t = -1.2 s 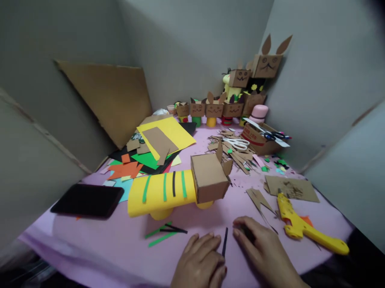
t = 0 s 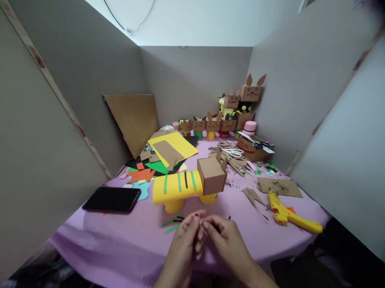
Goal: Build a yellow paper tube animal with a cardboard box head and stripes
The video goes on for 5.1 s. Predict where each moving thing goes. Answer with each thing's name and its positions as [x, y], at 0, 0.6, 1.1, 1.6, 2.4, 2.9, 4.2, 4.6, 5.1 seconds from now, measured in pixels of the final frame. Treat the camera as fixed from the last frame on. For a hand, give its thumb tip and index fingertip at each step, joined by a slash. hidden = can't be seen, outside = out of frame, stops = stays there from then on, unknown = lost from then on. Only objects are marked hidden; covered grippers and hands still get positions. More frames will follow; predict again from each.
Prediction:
black paper strip: [229, 218] [229, 218] [233, 224] [232, 228] [229, 227] [235, 224] stops
left hand: [199, 216]/[198, 217] [206, 252]/[208, 256] [228, 260]/[237, 242] [222, 254]/[226, 236] [227, 259]/[224, 236] [233, 260]/[231, 234] [237, 269]/[230, 235] [231, 259]/[234, 233] [229, 258]/[235, 235]
right hand: [204, 221]/[202, 234] [250, 219]/[240, 213] [242, 233]/[230, 219] [244, 239]/[227, 222] [241, 240]/[232, 224] [249, 241]/[242, 225] [239, 244]/[238, 226] [241, 240]/[235, 223] [233, 246]/[230, 223]

